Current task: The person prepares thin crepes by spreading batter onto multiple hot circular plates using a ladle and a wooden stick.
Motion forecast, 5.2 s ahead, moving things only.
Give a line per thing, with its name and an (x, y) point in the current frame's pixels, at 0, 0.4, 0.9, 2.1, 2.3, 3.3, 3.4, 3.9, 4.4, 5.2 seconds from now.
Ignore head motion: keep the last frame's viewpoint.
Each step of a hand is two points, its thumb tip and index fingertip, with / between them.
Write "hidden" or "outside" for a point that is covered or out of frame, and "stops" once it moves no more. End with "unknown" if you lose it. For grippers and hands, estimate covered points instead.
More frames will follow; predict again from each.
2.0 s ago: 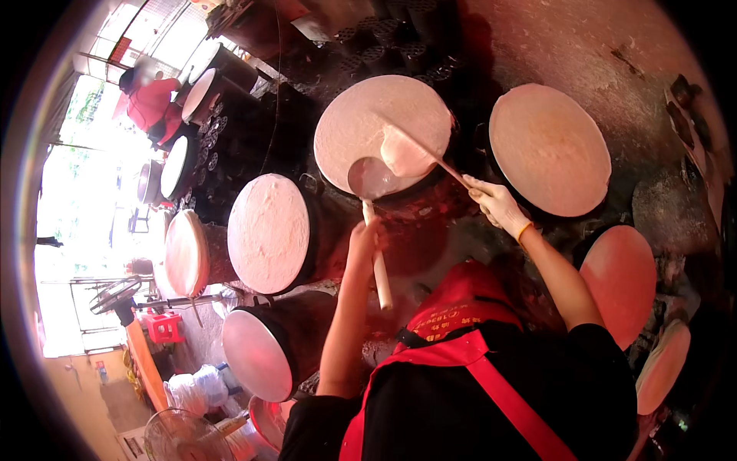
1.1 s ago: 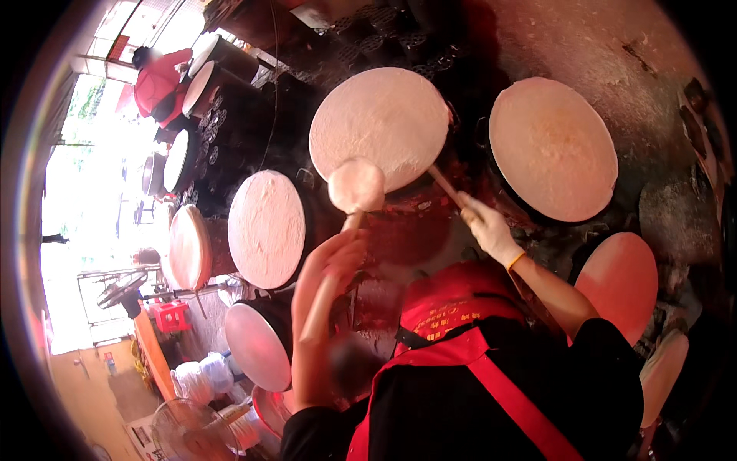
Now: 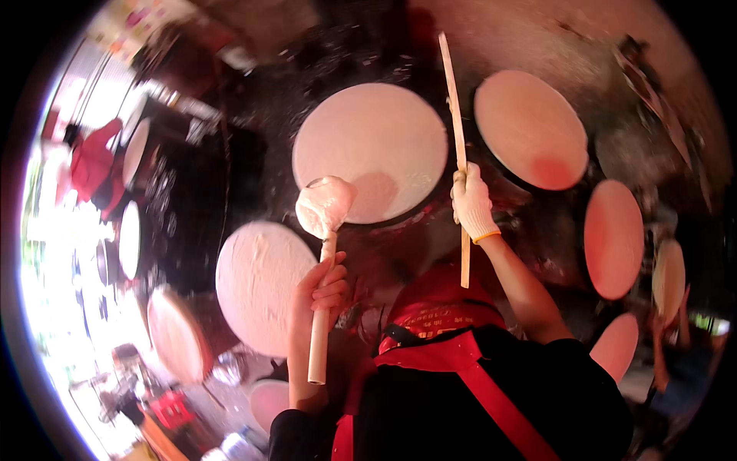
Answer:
metal ladle with wooden handle: (326, 267) (345, 389) (370, 434) (286, 442) (292, 424) outside outside outside (409, 451) (434, 445)
long flat wooden stick: (461, 159) (318, 230) (446, 262) (264, 422) (317, 385) (299, 405) (299, 405) (303, 415) (306, 403) (292, 388)
left hand: (326, 260)/(344, 251) (341, 387)/(346, 374) (368, 437)/(368, 422) (296, 443)/(289, 446) (298, 425)/(296, 427) outside outside outside (398, 448)/(397, 442) (419, 444)/(417, 438)
right hand: (459, 173)/(461, 168) (325, 234)/(329, 233) (458, 266)/(468, 270) (306, 410)/(285, 409) (334, 384)/(318, 377) (300, 408)/(290, 400) (299, 408)/(290, 401) (304, 417)/(296, 410) (305, 401)/(301, 399) (285, 388)/(286, 390)

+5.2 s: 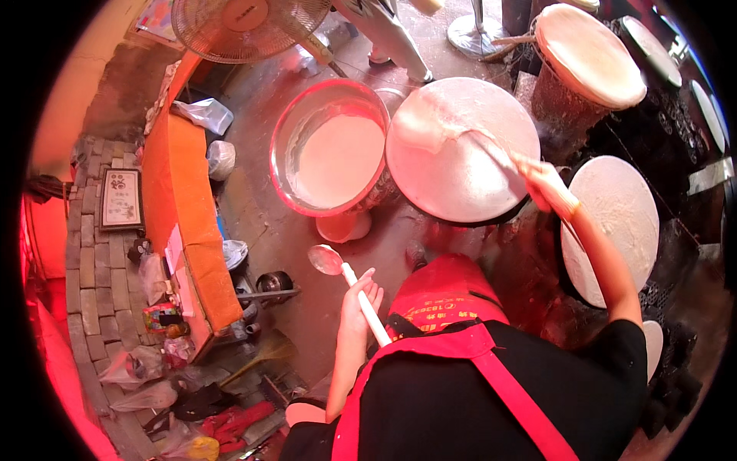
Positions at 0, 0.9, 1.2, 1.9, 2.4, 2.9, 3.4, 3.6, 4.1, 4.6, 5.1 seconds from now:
metal ladle with wooden handle: (357, 290) (322, 239) (282, 271) (295, 262) (313, 266) (350, 266) (366, 265) (361, 254) (364, 247) (386, 215) (402, 186)
long flat wooden stick: (515, 171) (468, 203) (400, 129) (419, 209) (450, 227) (488, 232) (512, 199) (492, 219) (488, 227) (469, 211) (464, 218)
left hand: (368, 277)/(371, 270) (334, 237)/(340, 235) (293, 266)/(301, 263) (303, 263)/(309, 258) (325, 267)/(332, 262) (364, 266)/(371, 260) (383, 267)/(385, 266) (371, 256)/(374, 256) (372, 249)/(371, 252) (398, 216)/(394, 217) (413, 180)/(415, 184)
right hand: (522, 167)/(512, 158) (442, 261)/(444, 244) (399, 129)/(397, 131) (424, 205)/(421, 202) (451, 238)/(452, 226) (492, 244)/(490, 233) (517, 211)/(516, 197) (491, 223)/(498, 206) (482, 237)/(493, 225) (476, 251)/(482, 235) (460, 235)/(465, 220)

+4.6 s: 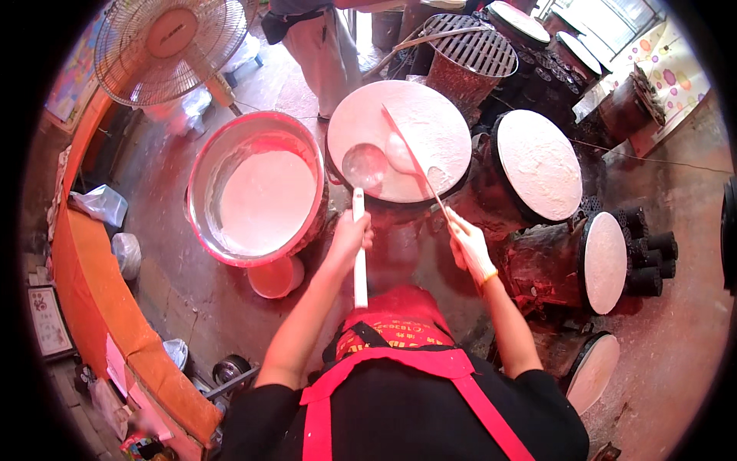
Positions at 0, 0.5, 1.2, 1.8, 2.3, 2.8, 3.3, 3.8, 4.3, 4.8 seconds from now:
metal ladle with wooden handle: (359, 219) (375, 179) (294, 258) (533, 315) (584, 320) (606, 347) (603, 374) (608, 389) (585, 386) (620, 380)
long flat wooden stick: (432, 190) (434, 194) (384, 248) (583, 328) (599, 343) outside outside outside (541, 443) (570, 401)
thin round crepe: (593, 373) (593, 373) (593, 373) (593, 373) (593, 373) outside outside outside stops
left hand: (373, 214)/(368, 218) (385, 169)/(388, 172) (304, 258)/(301, 258) (536, 315)/(535, 322) (585, 323)/(582, 326) (605, 350)/(608, 347) (604, 377)/(599, 378) (604, 394)/(602, 393) (582, 392)/(582, 390) (618, 379)/(617, 377)
right hand: (452, 221)/(450, 207) (438, 209)/(433, 198) (404, 294)/(411, 272) (565, 357)/(560, 360) (592, 357)/(588, 363) outside outside outside (518, 440)/(523, 442) (568, 399)/(567, 404)

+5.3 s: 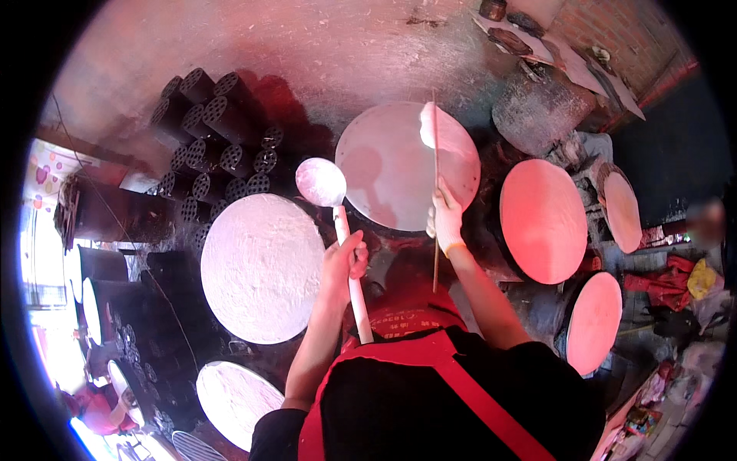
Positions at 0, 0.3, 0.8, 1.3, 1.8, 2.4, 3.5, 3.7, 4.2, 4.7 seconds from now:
metal ladle with wooden handle: (344, 242) (328, 267) (340, 298) (355, 307) (379, 330) (360, 301) (324, 371) (338, 365) (379, 333) (407, 319)
long flat wooden stick: (436, 190) (443, 195) (439, 183) (430, 181) (430, 162) (443, 208) (428, 240) (380, 246) (428, 242) (461, 212)
left hand: (357, 235)/(358, 245) (346, 262)/(347, 266) (355, 286)/(357, 288) (365, 292)/(362, 290) (391, 319)/(388, 314) (378, 299)/(373, 295) (341, 370)/(339, 361) (355, 363)/(356, 356) (396, 332)/(397, 327) (422, 315)/(421, 310)
right hand: (436, 194)/(437, 181) (449, 199)/(445, 184) (461, 193)/(451, 181) (472, 184)/(457, 178) (458, 167)/(443, 162) (487, 223)/(473, 217) (430, 236)/(426, 227) (396, 247)/(389, 242) (450, 246)/(439, 234) (473, 224)/(464, 212)

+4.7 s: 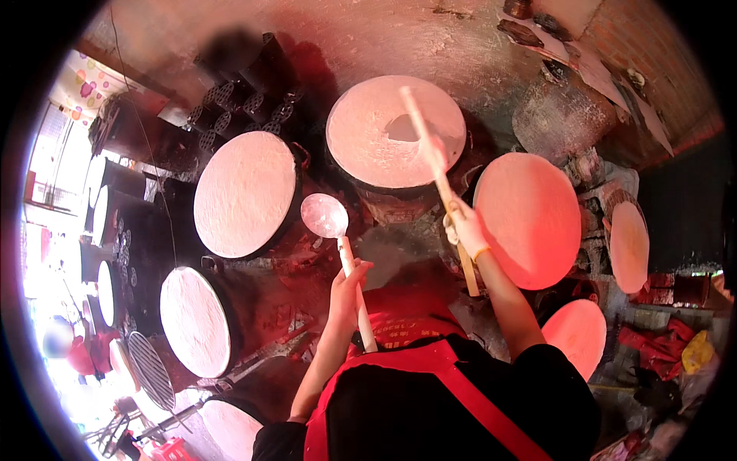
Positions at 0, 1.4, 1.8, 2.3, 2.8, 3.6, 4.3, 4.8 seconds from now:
metal ladle with wooden handle: (348, 265) (342, 253) (340, 242) (369, 177) (309, 225) (395, 287) (500, 328) (521, 308)
long flat wooden stick: (442, 187) (444, 198) (434, 187) (393, 213) (383, 211) (571, 303) (604, 325) (678, 353)
thin round crepe: (575, 339) (575, 339) (575, 339) (575, 339) (575, 339) (575, 339) (552, 349) (644, 330)
left hand: (363, 265)/(365, 262) (349, 255)/(350, 258) (348, 238)/(348, 243) (376, 175)/(376, 174) (320, 224)/(316, 228) (397, 285)/(408, 286) (504, 324)/(511, 322) (526, 305)/(529, 302)
right hand: (450, 201)/(446, 189) (432, 198)/(440, 183) (436, 203)/(439, 191) (403, 234)/(404, 220) (397, 241)/(403, 224) (545, 335)/(557, 336) (600, 349)/(601, 348) (682, 332)/(682, 333)

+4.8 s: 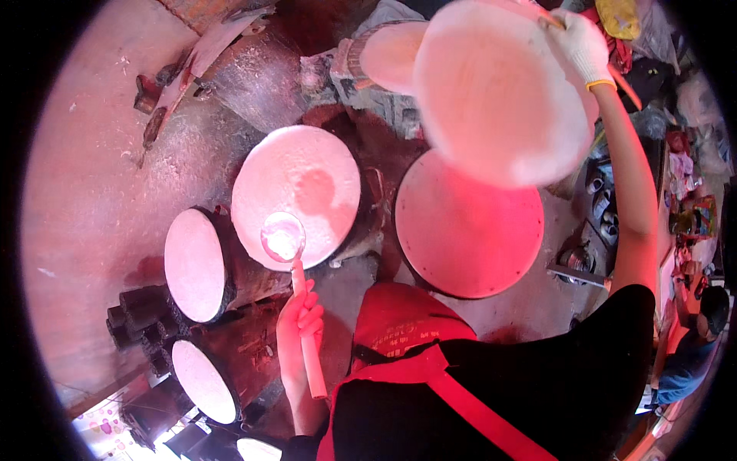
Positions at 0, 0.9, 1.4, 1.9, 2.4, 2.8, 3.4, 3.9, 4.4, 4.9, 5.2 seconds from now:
metal ladle with wooden handle: (302, 297) (270, 273) (389, 425) (512, 427) (468, 456) (456, 430) outside outside outside (572, 343) (562, 270)
long flat wooden stick: (582, 48) (392, 97) (344, 369) (431, 446) (445, 454) (452, 438) outside outside (510, 326) (605, 293) (587, 242)
thin round crepe: (504, 95) (432, 61) (409, 36) stops
left hand: (301, 293)/(309, 282) (270, 277)/(278, 264) (387, 422)/(387, 416) (504, 429)/(505, 428) (475, 452)/(472, 454) (454, 432)/(451, 430) outside outside outside (586, 326)/(579, 324) (567, 267)/(560, 262)
right hand: (550, 26)/(553, 27) (434, 104)/(435, 91) (375, 361)/(362, 359) (428, 447)/(422, 445) (448, 452)/(441, 451) (453, 435)/(446, 435) (479, 453)/outside outside (548, 306)/(533, 306) (620, 296)/(624, 281) (601, 272)/(593, 255)

